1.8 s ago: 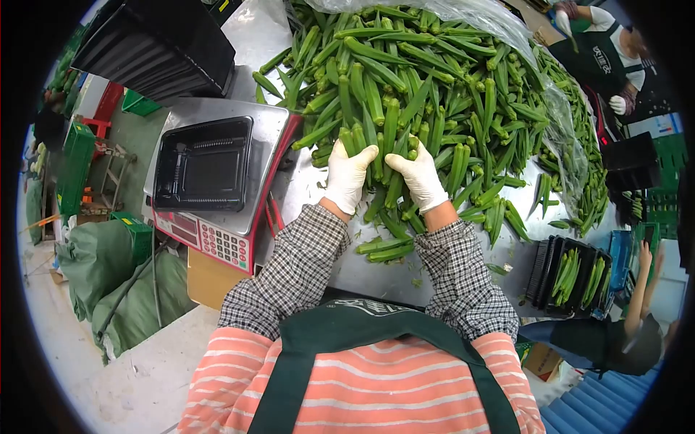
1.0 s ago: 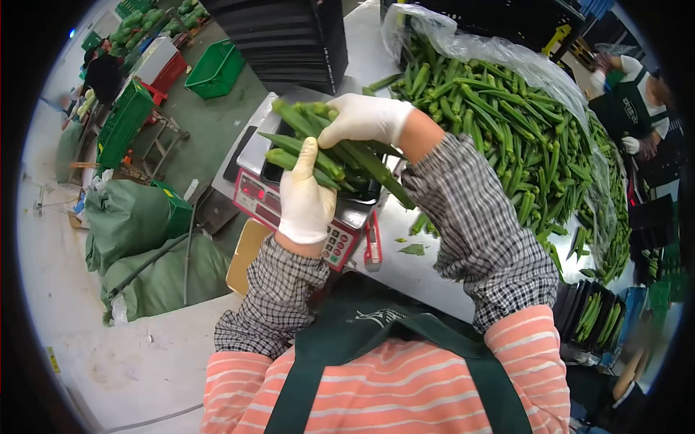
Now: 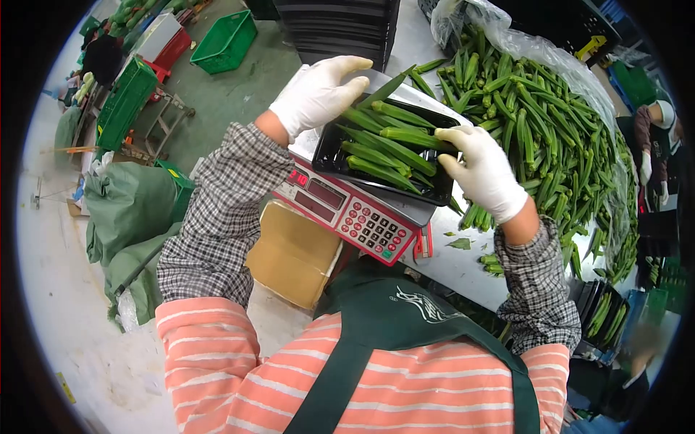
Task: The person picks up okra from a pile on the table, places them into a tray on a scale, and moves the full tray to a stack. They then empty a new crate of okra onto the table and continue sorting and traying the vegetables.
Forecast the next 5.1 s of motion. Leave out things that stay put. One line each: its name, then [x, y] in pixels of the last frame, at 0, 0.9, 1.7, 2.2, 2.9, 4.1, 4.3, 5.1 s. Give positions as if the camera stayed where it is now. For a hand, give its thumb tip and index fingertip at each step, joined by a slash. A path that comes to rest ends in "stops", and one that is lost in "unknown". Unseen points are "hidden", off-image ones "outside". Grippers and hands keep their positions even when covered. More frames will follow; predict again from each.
black plastic tray: [387, 150] [387, 150] [387, 150] [387, 150] [387, 150] [387, 145] [462, 179] [609, 319]
black plastic tray: hidden hidden hidden hidden hidden outside [341, 66] [366, 129]
bunch of okra: [388, 144] [388, 144] [388, 144] [388, 144] [388, 144] [386, 145] [456, 175] [610, 321]
okra pod: [384, 89] [406, 109] [399, 85] [401, 100] hidden hidden hidden [489, 222]
okra pod: [417, 138] [487, 132] hidden hidden hidden hidden hidden hidden
left hand: [362, 81]/[364, 65] [379, 103]/[392, 94] [366, 83]/[373, 68] [370, 94]/[378, 79] outside [243, 40]/[255, 5] [319, 132]/[343, 107] [511, 249]/[536, 230]
right hand: [446, 157]/[443, 134] [497, 158]/[492, 139] [426, 192]/[419, 179] [509, 162]/[517, 136] [508, 198]/[510, 192] [437, 171]/[443, 182] [507, 205]/[502, 212] [598, 338]/[589, 341]

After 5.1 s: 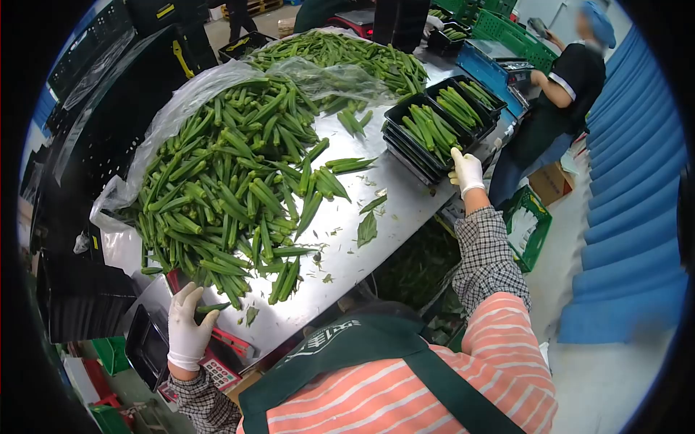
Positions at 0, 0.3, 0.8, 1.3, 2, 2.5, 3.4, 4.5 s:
black plastic tray: [426, 132] [428, 130] [428, 126] [455, 99] stops
bunch of okra: [430, 129] [431, 129] [431, 126] [457, 98] stops
stack of okra-filled trays: [420, 149] [420, 149] [423, 136] [449, 108] stops
left hand: [213, 317]/[199, 292] [218, 312]/[204, 289] [229, 307]/[217, 290] [235, 300]/[223, 286] [238, 282]/[226, 272] [251, 310]/[240, 300] [255, 202]/[225, 185] [288, 274]/[266, 247]
right hand: [451, 148]/[453, 162] [465, 154]/[463, 162] [417, 140]/[399, 152] [449, 110]/[430, 118] [312, 122]/[308, 121] [228, 158]/[233, 149] [455, 225]/[459, 216] [299, 248]/[303, 241]

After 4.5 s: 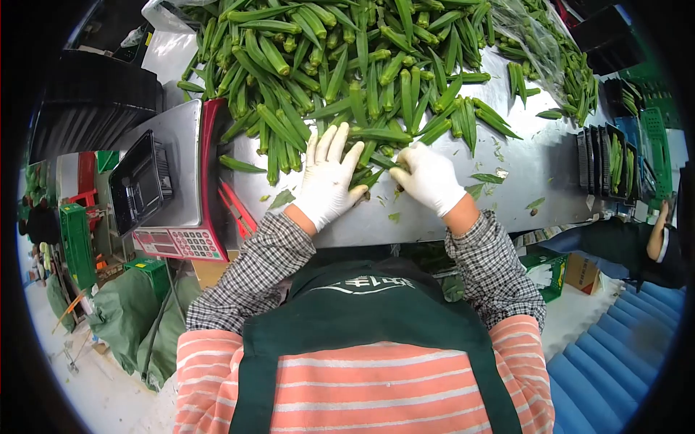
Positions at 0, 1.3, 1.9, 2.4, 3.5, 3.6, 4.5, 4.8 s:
leaf scraps: hidden hidden hidden [410, 196] [410, 196] [410, 196] [413, 187] [487, 260]
handful of okra: [364, 157] [298, 123] [296, 98] [316, 142] hidden hidden hidden hidden
okra pod: [380, 136] [365, 96] [380, 91] [380, 91] hidden hidden hidden hidden
left hand: [361, 187]/[360, 142] [300, 128]/[295, 112] [314, 116]/[317, 94] [308, 156]/[306, 133] [305, 212]/[289, 178] [299, 221]/[277, 190] [411, 221]/[410, 183] [479, 272]/[498, 241]
right hand: [396, 169]/[405, 164] [385, 101]/[390, 96] [357, 122]/[350, 116] [392, 141]/[396, 133] [507, 195]/[507, 173] [508, 195]/[511, 171] [417, 198]/[419, 180] [501, 252]/[500, 241]

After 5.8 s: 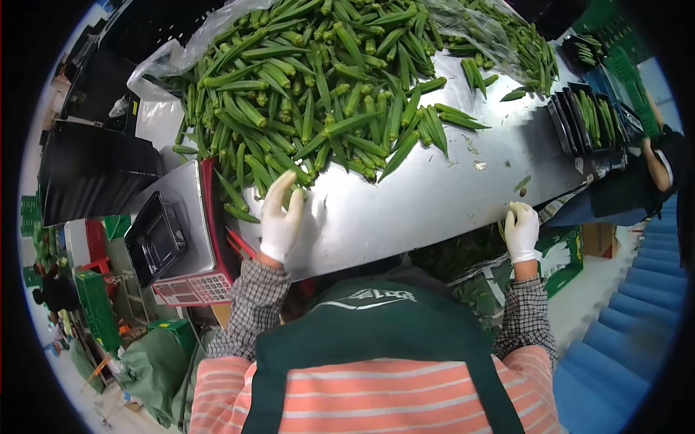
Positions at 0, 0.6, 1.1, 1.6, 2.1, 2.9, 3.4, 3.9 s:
okra pod: hidden [359, 169] [385, 178] [393, 183] [390, 189] hidden hidden hidden
left hand: [298, 194]/[293, 178] [329, 200]/[327, 192] [360, 181]/[361, 169] [384, 188]/[388, 177] [375, 197]/[381, 184] [373, 153]/[367, 120] [294, 191]/[287, 174] [304, 186]/[279, 166]
right hand: [511, 212]/[513, 205] [369, 184]/[380, 177] [504, 218]/[496, 217] [430, 192]/[428, 185] [476, 195]/[470, 198] [379, 97]/[390, 72] [414, 123]/[412, 109] [379, 259]/[372, 250]

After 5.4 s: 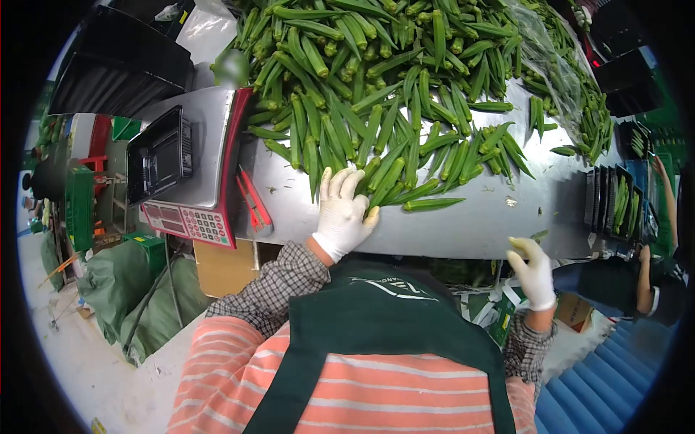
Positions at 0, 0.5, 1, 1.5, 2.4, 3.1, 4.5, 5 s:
okra pod: hidden hidden hidden hidden [459, 96] [517, 295] [528, 280] hidden
left hand: [372, 211]/[364, 206] [330, 171]/[313, 148] [377, 161]/[348, 123] [303, 23]/[266, 27] [402, 91]/[381, 49] [290, 115]/[261, 99] [299, 157]/[284, 172] [290, 196]/[294, 189]
right hand: [509, 257]/[514, 240] [489, 267]/[486, 256] [487, 243]/[491, 228] [490, 256]/[495, 244] [454, 107]/[459, 106] [513, 293]/[517, 292] [518, 288]/[523, 281] [424, 131]/[408, 116]

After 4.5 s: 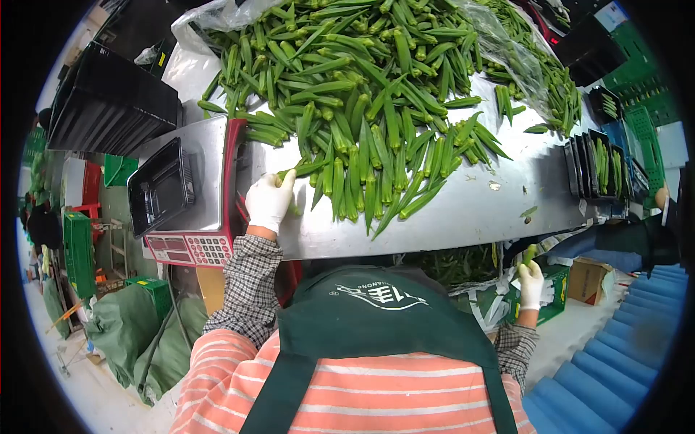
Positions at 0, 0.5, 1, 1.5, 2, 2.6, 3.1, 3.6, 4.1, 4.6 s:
bunch of okra: [304, 169] [299, 171] [311, 169] [285, 187] [308, 177] [310, 185] [306, 177] [324, 180] [306, 200] [295, 197]
bunch of okra: hidden hidden [445, 131] [374, 139] [463, 146] [464, 152] [458, 149] [458, 172] [411, 162] [398, 162]
left hand: [293, 174]/[280, 190] [288, 212]/[291, 205] [304, 177]/[306, 162] [288, 170]/[293, 171] [317, 170]/[314, 162] [322, 188]/[319, 174] [317, 184]/[313, 174] [332, 194]/[317, 177] [317, 207]/[316, 194] [295, 203]/[305, 183]
right hand: [519, 266]/[523, 259] [401, 133]/[384, 122] [449, 139]/[448, 125] [367, 145]/[383, 126] [449, 149]/[449, 150] [457, 156]/[461, 150] [456, 160]/[461, 142] [453, 180]/[463, 161] [403, 169]/[412, 154] [398, 171]/[406, 148]

